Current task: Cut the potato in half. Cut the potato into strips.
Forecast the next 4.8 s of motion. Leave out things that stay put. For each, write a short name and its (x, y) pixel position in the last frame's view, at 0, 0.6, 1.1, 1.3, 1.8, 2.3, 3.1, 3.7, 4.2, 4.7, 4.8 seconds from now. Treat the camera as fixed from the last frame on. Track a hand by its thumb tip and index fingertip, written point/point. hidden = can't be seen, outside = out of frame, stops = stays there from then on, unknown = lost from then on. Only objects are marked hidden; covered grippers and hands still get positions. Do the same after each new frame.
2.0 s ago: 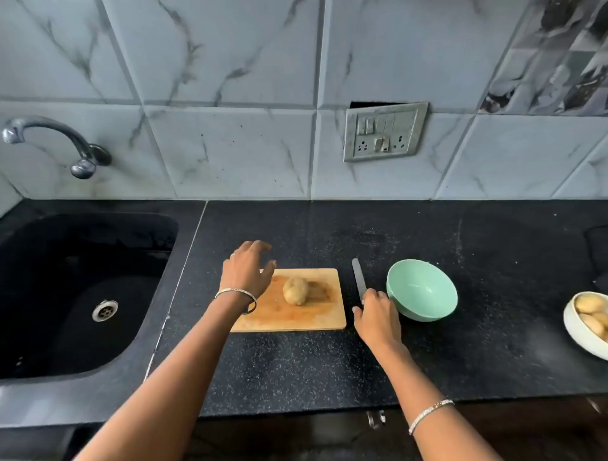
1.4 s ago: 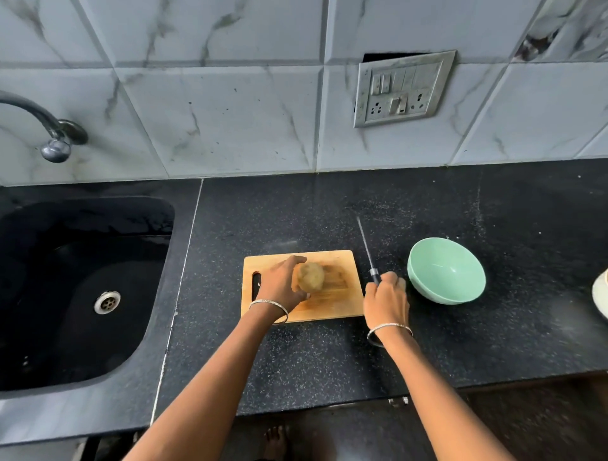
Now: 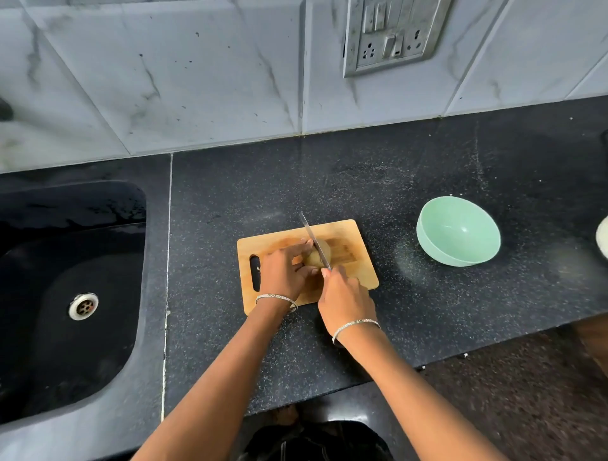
kitchen knife: (318, 247) (317, 248) (318, 251) (320, 248) (320, 253) (325, 271) (339, 245) (342, 207) (333, 215) (320, 260) (320, 259)
potato: (316, 254) (317, 253) (317, 251) (318, 249) (318, 248) (317, 249) (303, 254) (295, 254) (302, 259) stops
potato half: hidden hidden hidden hidden hidden hidden (322, 249) (333, 238) (335, 242) (338, 247) (338, 247)
left hand: (314, 269)/(310, 242) (315, 267)/(310, 244) (317, 268)/(309, 242) (319, 267)/(310, 241) (318, 268)/(311, 242) (316, 267)/(306, 241) (305, 275)/(299, 239) (304, 270)/(292, 240) (309, 273)/(305, 242) stops
right hand: (325, 267)/(332, 276) (321, 266)/(327, 273) (327, 271)/(335, 276) (326, 269)/(334, 274) (328, 273)/(334, 275) (332, 290)/(339, 291) (346, 267)/(357, 279) (331, 246)/(345, 234) (328, 243)/(345, 241) (333, 276)/(340, 295) (333, 276)/(340, 294)

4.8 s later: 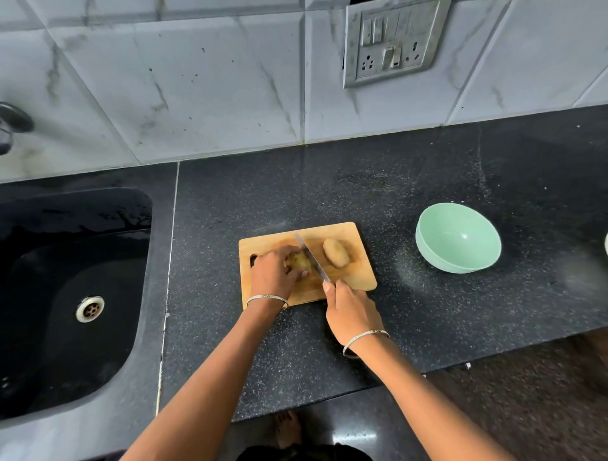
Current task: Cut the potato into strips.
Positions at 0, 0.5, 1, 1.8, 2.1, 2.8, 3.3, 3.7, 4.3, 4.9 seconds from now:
kitchen knife: (316, 263) (310, 258) (315, 269) (326, 287) (343, 279) (312, 267) (310, 265) (316, 277) (315, 271) (303, 260)
left hand: (307, 272)/(301, 249) (305, 270)/(300, 251) (307, 271)/(299, 252) (304, 274)/(313, 261) (307, 276)/(306, 247) (303, 275)/(298, 256) (299, 273)/(296, 256) (301, 274)/(295, 256) (303, 275)/(294, 260) (294, 269)/(292, 258)
right hand: (328, 280)/(335, 298) (314, 272)/(323, 280) (322, 285)/(330, 292) (332, 305)/(343, 312) (359, 294)/(367, 306) (316, 279)/(326, 285) (315, 280)/(324, 287) (321, 295)/(330, 301) (324, 286)/(334, 295) (308, 277)/(318, 282)

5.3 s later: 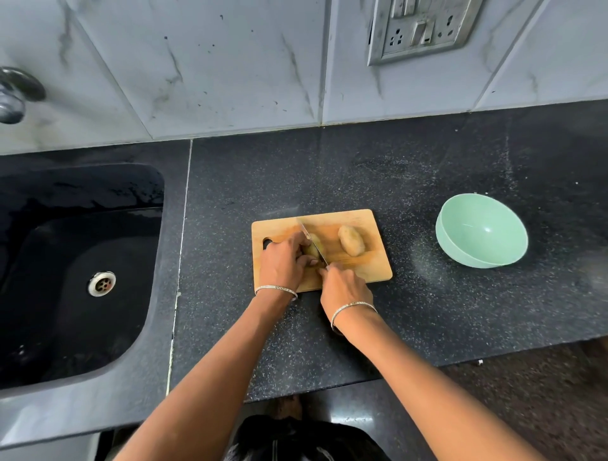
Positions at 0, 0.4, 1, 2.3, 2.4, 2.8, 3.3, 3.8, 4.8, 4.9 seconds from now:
kitchen knife: (318, 252) (332, 275) (328, 262) (339, 288) (339, 275) (326, 266) (316, 256) (317, 261) (357, 259) (356, 257)
left hand: (309, 255)/(306, 242) (314, 259)/(308, 246) (313, 258)/(307, 243) (311, 258)/(305, 247) (312, 259)/(305, 248) (310, 258)/(304, 250) (307, 257)/(305, 248) (306, 256)/(305, 249) (306, 253)/(325, 242) (310, 252)/(318, 235)
right hand: (324, 265)/(331, 270) (338, 297)/(349, 305) (335, 275)/(345, 284) (349, 302)/(360, 311) (351, 293)/(363, 303) (334, 282)/(344, 285) (322, 273)/(332, 280) (323, 279)/(331, 285) (365, 277)/(371, 296) (363, 277)/(370, 295)

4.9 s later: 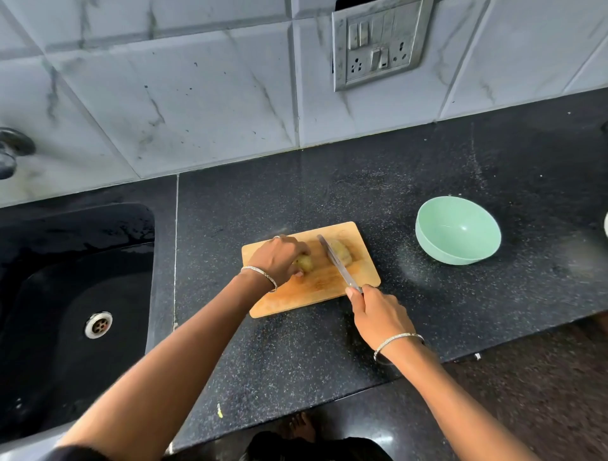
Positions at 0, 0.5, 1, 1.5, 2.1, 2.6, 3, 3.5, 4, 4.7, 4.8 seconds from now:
kitchen knife: (342, 268) (326, 275) (318, 268) (316, 273) (317, 277) (320, 280) (322, 281) (357, 275) (326, 267) (316, 271) (315, 272)
left hand: (299, 269)/(306, 251) (304, 268)/(301, 251) (304, 269)/(302, 256) (305, 269)/(301, 256) (304, 272)/(300, 255) (300, 267)/(313, 260) (301, 267)/(315, 261) (304, 275)/(309, 244) (310, 275)/(294, 253) (307, 273)/(294, 249) (303, 275)/(296, 253)
right hand: (351, 286)/(360, 303) (331, 288)/(340, 302) (325, 282)/(332, 299) (322, 288)/(329, 297) (326, 295)/(335, 301) (324, 289)/(334, 299) (324, 290)/(334, 298) (368, 289)/(380, 311) (335, 285)/(342, 297) (324, 288)/(333, 303) (322, 287)/(332, 302)

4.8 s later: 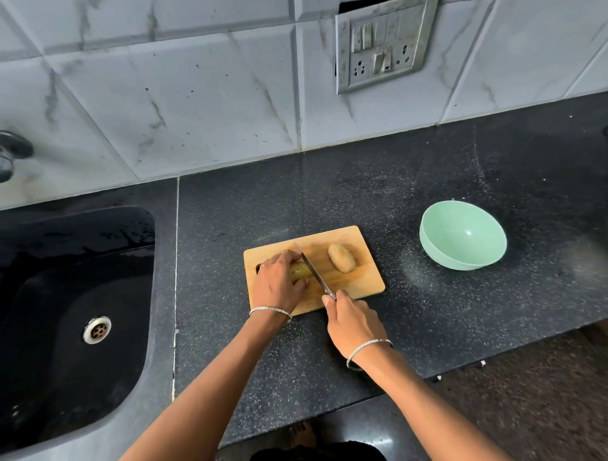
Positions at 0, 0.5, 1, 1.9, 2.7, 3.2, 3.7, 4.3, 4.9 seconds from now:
kitchen knife: (319, 278) (311, 271) (316, 283) (342, 305) (315, 281) (314, 283) (315, 288) (318, 289) (332, 305)
left hand: (306, 280)/(299, 258) (302, 277)/(300, 261) (305, 278)/(301, 256) (302, 281)/(316, 267) (302, 282)/(288, 262) (300, 278)/(295, 257) (300, 279)/(304, 256) (296, 283)/(314, 269) (298, 281)/(314, 276)
right hand: (326, 293)/(336, 308) (318, 288)/(326, 296) (320, 296)/(327, 304) (357, 320)/(366, 332) (322, 295)/(329, 302) (318, 296)/(323, 303) (321, 303)/(329, 306) (320, 302)/(329, 305) (340, 322)/(349, 332)

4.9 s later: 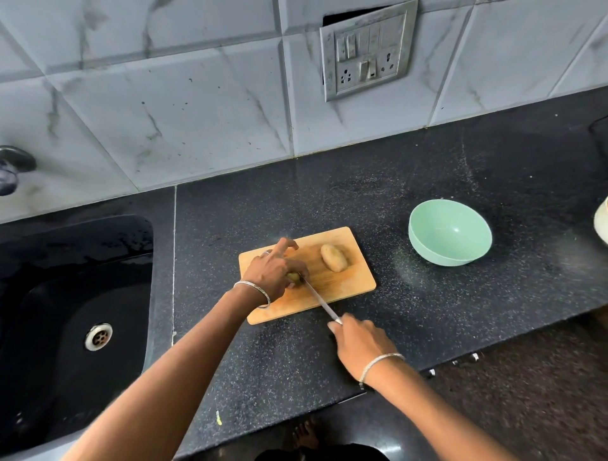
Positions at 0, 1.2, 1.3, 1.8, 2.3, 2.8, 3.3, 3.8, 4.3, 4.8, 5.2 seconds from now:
kitchen knife: (324, 303) (322, 283) (324, 279) (308, 283) (300, 278) (301, 285) (305, 289) (316, 306) (318, 287) (313, 287) (313, 280)
left hand: (291, 282)/(307, 276) (306, 279)/(293, 250) (300, 282)/(286, 253) (293, 281)/(286, 267) (290, 282)/(286, 271) (293, 283)/(285, 269) (287, 283)/(302, 274) (289, 282)/(301, 279) (293, 289)/(279, 264) (292, 282)/(281, 268) (302, 278)/(288, 260)
right hand: (331, 319)/(341, 328) (330, 300)/(338, 312) (331, 293)/(340, 305) (315, 297)/(326, 307) (306, 293)/(314, 299) (305, 300)/(316, 306) (307, 299)/(317, 305) (322, 321)/(332, 329) (329, 303)/(340, 317) (320, 302)/(328, 311) (319, 296)/(329, 306)

